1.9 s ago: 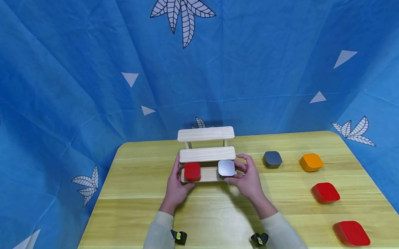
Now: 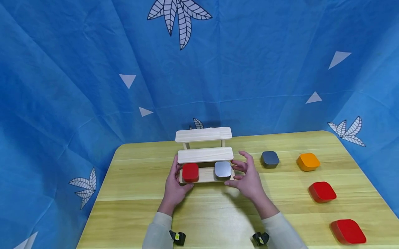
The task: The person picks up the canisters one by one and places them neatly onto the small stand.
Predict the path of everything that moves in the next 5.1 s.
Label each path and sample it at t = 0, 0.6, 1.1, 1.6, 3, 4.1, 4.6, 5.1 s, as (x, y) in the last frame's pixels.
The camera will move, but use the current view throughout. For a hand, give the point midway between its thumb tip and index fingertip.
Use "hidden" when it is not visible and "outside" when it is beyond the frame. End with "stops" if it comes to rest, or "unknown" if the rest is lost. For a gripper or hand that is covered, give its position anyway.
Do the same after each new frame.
right hand: (233, 166) (239, 165) (246, 161) (253, 159) (275, 153) (280, 155) (279, 157) (276, 156)

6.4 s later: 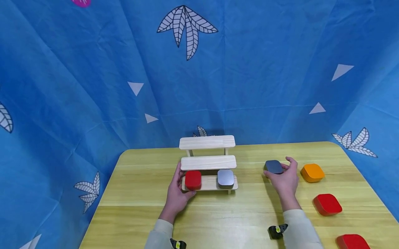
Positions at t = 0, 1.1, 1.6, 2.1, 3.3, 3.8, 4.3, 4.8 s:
dark gray square canister: (273, 167) (270, 165) (267, 163) (265, 162) (247, 158) (236, 158) (227, 159) (222, 160)
right hand: (276, 164) (274, 161) (271, 159) (268, 157) (250, 154) (238, 155) (229, 156) (224, 156)

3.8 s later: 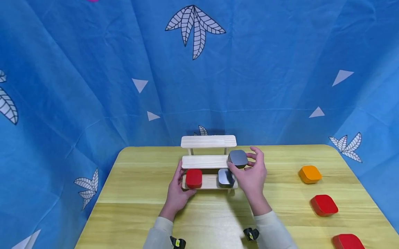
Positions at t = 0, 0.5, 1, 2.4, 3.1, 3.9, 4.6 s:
dark gray square canister: (238, 158) (229, 159) (224, 159) (208, 158) (199, 157) (194, 157) (194, 157)
right hand: (240, 155) (230, 155) (226, 155) (209, 154) (200, 153) (195, 153) (194, 154)

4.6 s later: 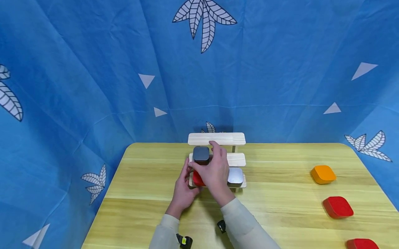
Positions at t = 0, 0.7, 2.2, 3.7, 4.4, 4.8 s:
right hand: (201, 152) (206, 152) (222, 152) (239, 153) (248, 153) (253, 154)

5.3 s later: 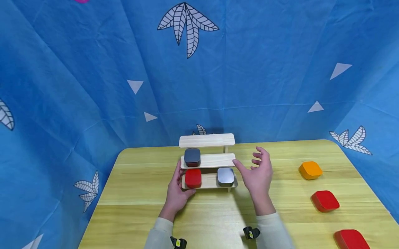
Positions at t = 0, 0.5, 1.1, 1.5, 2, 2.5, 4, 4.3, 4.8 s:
right hand: (246, 154) (250, 154) (258, 155) (262, 155) (271, 156) (280, 157) (309, 162) (312, 163) (316, 163)

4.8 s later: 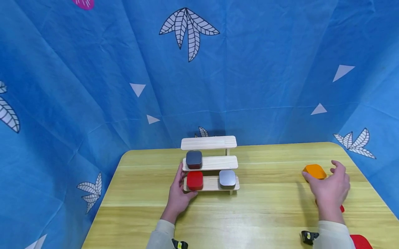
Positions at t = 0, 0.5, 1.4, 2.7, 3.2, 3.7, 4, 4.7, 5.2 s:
orange square canister: (314, 172) (314, 172) (314, 172) (313, 172) (313, 170) (313, 169) (312, 167) (308, 165) (303, 163)
right hand: (320, 166) (318, 166) (315, 168) (316, 167) (317, 166) (317, 165) (316, 162) (310, 161) (306, 159)

